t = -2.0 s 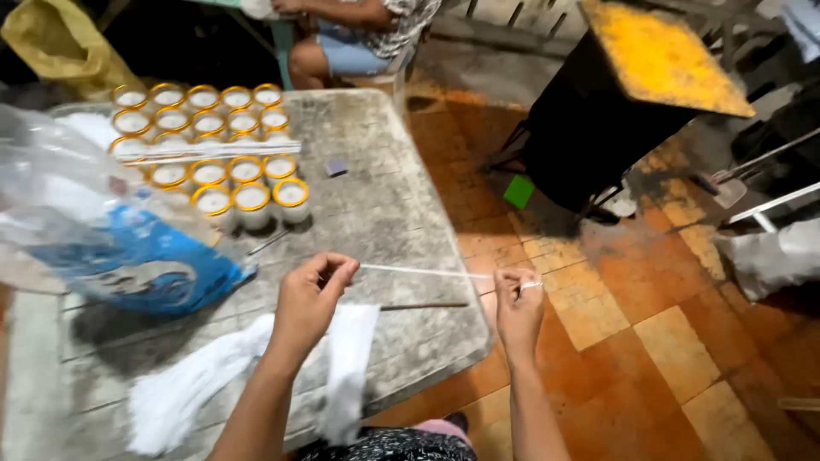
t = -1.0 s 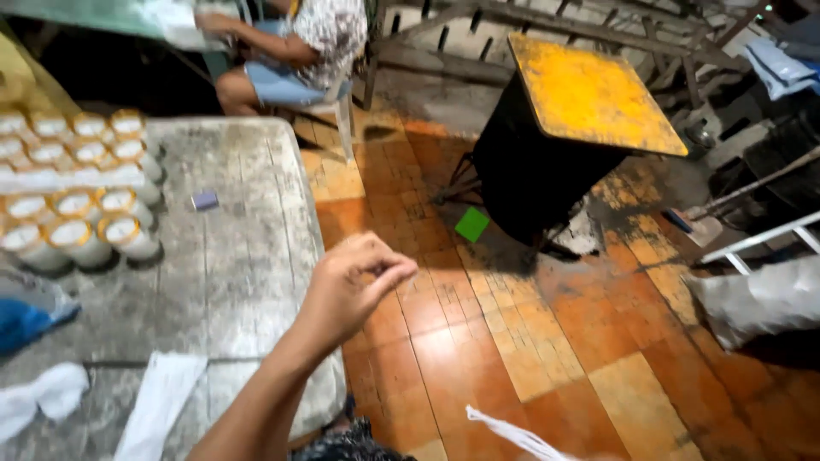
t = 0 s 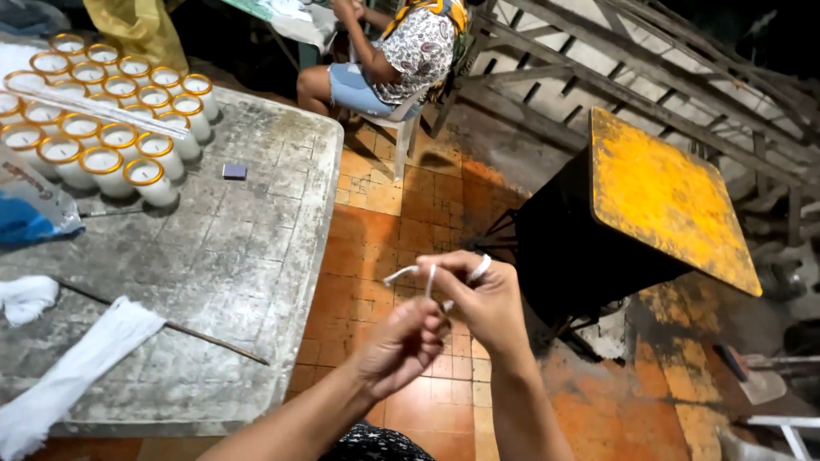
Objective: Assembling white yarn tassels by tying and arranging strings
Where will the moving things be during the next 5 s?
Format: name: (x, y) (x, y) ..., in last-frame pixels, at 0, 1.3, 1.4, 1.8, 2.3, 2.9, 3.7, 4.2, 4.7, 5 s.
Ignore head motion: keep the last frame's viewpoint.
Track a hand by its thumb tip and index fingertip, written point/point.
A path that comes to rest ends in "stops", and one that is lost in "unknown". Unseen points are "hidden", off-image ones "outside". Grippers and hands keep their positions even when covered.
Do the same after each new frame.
bunch of knotted white strings: (455, 271) (501, 161) (497, 140) (470, 101) (473, 47) (474, 24) (472, 18) (461, 17) (434, 51) (425, 120)
left hand: (431, 299)/(428, 306) (486, 145)/(483, 152) (481, 123)/(483, 129) (458, 85)/(458, 89) (462, 35)/(464, 40) (460, 11)/(463, 18) (458, 10)/(459, 15) (449, 11)/(449, 14) (425, 44)/(425, 49) (416, 127)/(417, 131)
right hand: (430, 272)/(422, 266) (486, 166)/(489, 168) (481, 147)/(484, 150) (463, 99)/(463, 106) (468, 41)/(471, 48) (463, 27)/(466, 30) (460, 20)/(462, 25) (451, 19)/(452, 25) (422, 61)/(418, 65) (415, 124)/(413, 136)

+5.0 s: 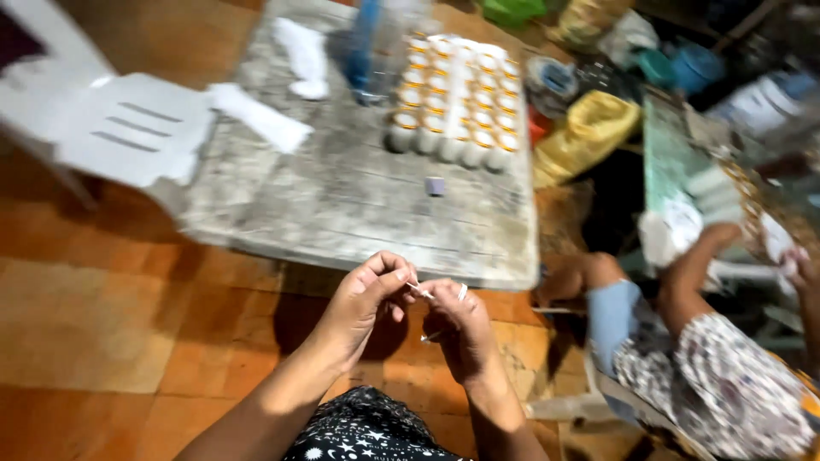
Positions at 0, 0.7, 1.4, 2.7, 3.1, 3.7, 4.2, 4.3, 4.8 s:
bunch of knotted white strings: (442, 301) (56, 221) outside (216, 34) (273, 82) (313, 116) stops
left hand: (407, 273)/(405, 279) (24, 221)/(24, 223) outside (205, 17)/(238, 40) (312, 56)/(318, 62) (320, 77)/(330, 77) (315, 74)/(321, 73) (314, 71)/(320, 69) (309, 72)/(312, 73)
right hand: (438, 290)/(424, 294) (49, 232)/(52, 226) outside (237, 34)/(224, 36) (311, 76)/(310, 82) (309, 97)/(311, 100) stops

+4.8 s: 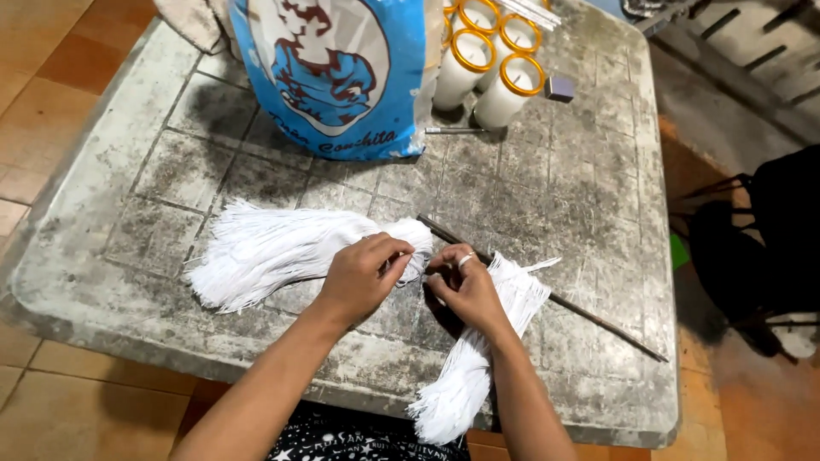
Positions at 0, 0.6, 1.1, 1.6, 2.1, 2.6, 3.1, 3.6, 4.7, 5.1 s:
bunch of knotted white strings: (500, 266) (499, 270) (502, 278) (507, 460) (528, 280) (484, 297) (435, 343) (436, 318) (454, 298) (478, 331)
white yarn strand: hidden hidden hidden hidden (440, 295) (378, 313) (350, 322) (395, 315) (404, 308) (423, 346)
left hand: (411, 258)/(413, 253) (405, 261)/(411, 255) (404, 272)/(417, 265) (404, 272)/(419, 255) (388, 320)/(415, 294) (305, 315)/(307, 307) (347, 326)/(340, 322) (386, 316)/(393, 300) (397, 315)/(400, 309) (412, 332)/(427, 338)
right hand: (430, 281)/(432, 269) (427, 271)/(432, 266) (430, 287)/(435, 283) (501, 411)/(499, 400) (492, 274)/(500, 265) (444, 304)/(455, 291) (346, 334)/(348, 321) (387, 329)/(392, 333) (394, 312)/(399, 300) (416, 347)/(412, 339)

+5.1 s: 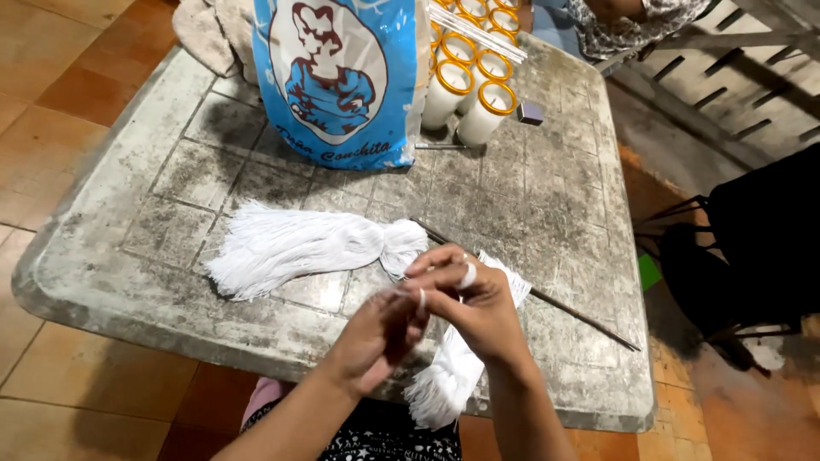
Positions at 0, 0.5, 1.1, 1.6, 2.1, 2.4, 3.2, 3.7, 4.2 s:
bunch of knotted white strings: (468, 275) (487, 279) (471, 285) (460, 282) (461, 289) (467, 295) (472, 305) (473, 291) (449, 303)
white yarn strand: (422, 298) (414, 287) (439, 283) (438, 284) (426, 292) (421, 290) (425, 291) (425, 296) hidden
left hand: (411, 291)/(424, 299) (441, 301)/(441, 300) (437, 284)/(436, 275) (437, 291)/(435, 288) (414, 284)/(419, 290) (409, 281)/(414, 287) (415, 290)/(417, 295) (427, 299)/(415, 299) (418, 295)/(413, 286)
right hand: (417, 293)/(413, 284) (449, 287)/(449, 283) (444, 291)/(446, 293) (445, 281)/(442, 288) (437, 298)/(439, 300) (431, 296)/(432, 304) (431, 298)/(424, 293) (424, 303)/(427, 303) (487, 277)/(435, 249)

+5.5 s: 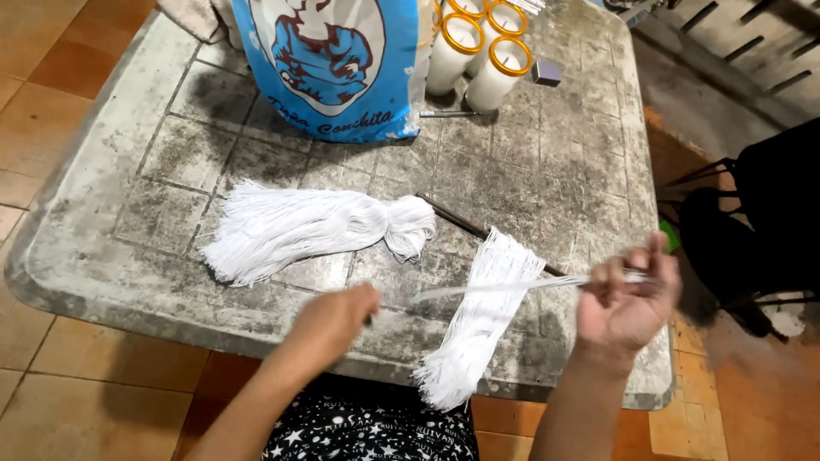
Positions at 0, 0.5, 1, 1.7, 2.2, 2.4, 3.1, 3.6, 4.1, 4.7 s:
bunch of knotted white strings: (551, 283) (485, 260) (482, 256) (551, 377) (535, 300) (517, 310) (514, 312) (503, 316) (441, 285) (577, 265)
white yarn strand: hidden hidden hidden (435, 285) (462, 286) (444, 285) (422, 286) (399, 297) (389, 289) (443, 278)
left hand: (381, 306)/(378, 325) (388, 227)/(395, 219) (391, 229)/(398, 222) (396, 229)/(410, 227) (381, 310)/(399, 289) (369, 299)/(385, 286) (347, 284)/(339, 282) (329, 321)/(319, 317) (385, 288)/(385, 281) (387, 295)/(400, 293)
right hand: (639, 250)/(633, 235) (409, 246)/(414, 235) (404, 239)/(408, 233) (521, 382)/(536, 406) (533, 274)/(544, 262) (514, 279)/(521, 268) (514, 277)/(521, 265) (480, 295)/(496, 281) (394, 308)/(395, 300) (534, 243)/(542, 246)

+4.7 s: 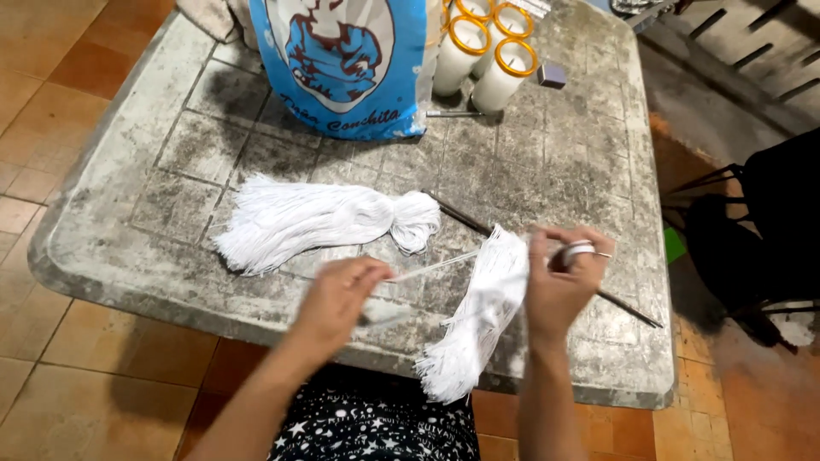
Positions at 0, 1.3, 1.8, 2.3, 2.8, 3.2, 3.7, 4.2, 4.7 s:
bunch of knotted white strings: (570, 254) (459, 245) (492, 268) (499, 264) (489, 263) (461, 298) (480, 282) (456, 265) (450, 268)
white yarn strand: (438, 265) (411, 257) (400, 329) (460, 265) (455, 260) (440, 270) (430, 264) (428, 264) (426, 272)
left hand: (382, 279)/(396, 279) (408, 286)/(415, 285) (446, 275)/(445, 268) (458, 270)/(455, 270) (449, 261)/(452, 261) (429, 259)/(433, 267) (404, 246)/(412, 255) (425, 254)/(423, 263) (423, 253)/(421, 262)
right hand: (529, 233)/(536, 235) (408, 258)/(407, 250) (440, 279)/(445, 273) (452, 262)/(457, 257) (460, 265)/(457, 270) (451, 263)/(448, 275) (454, 273)/(451, 280) (418, 275)/(416, 274) (410, 279)/(414, 285)

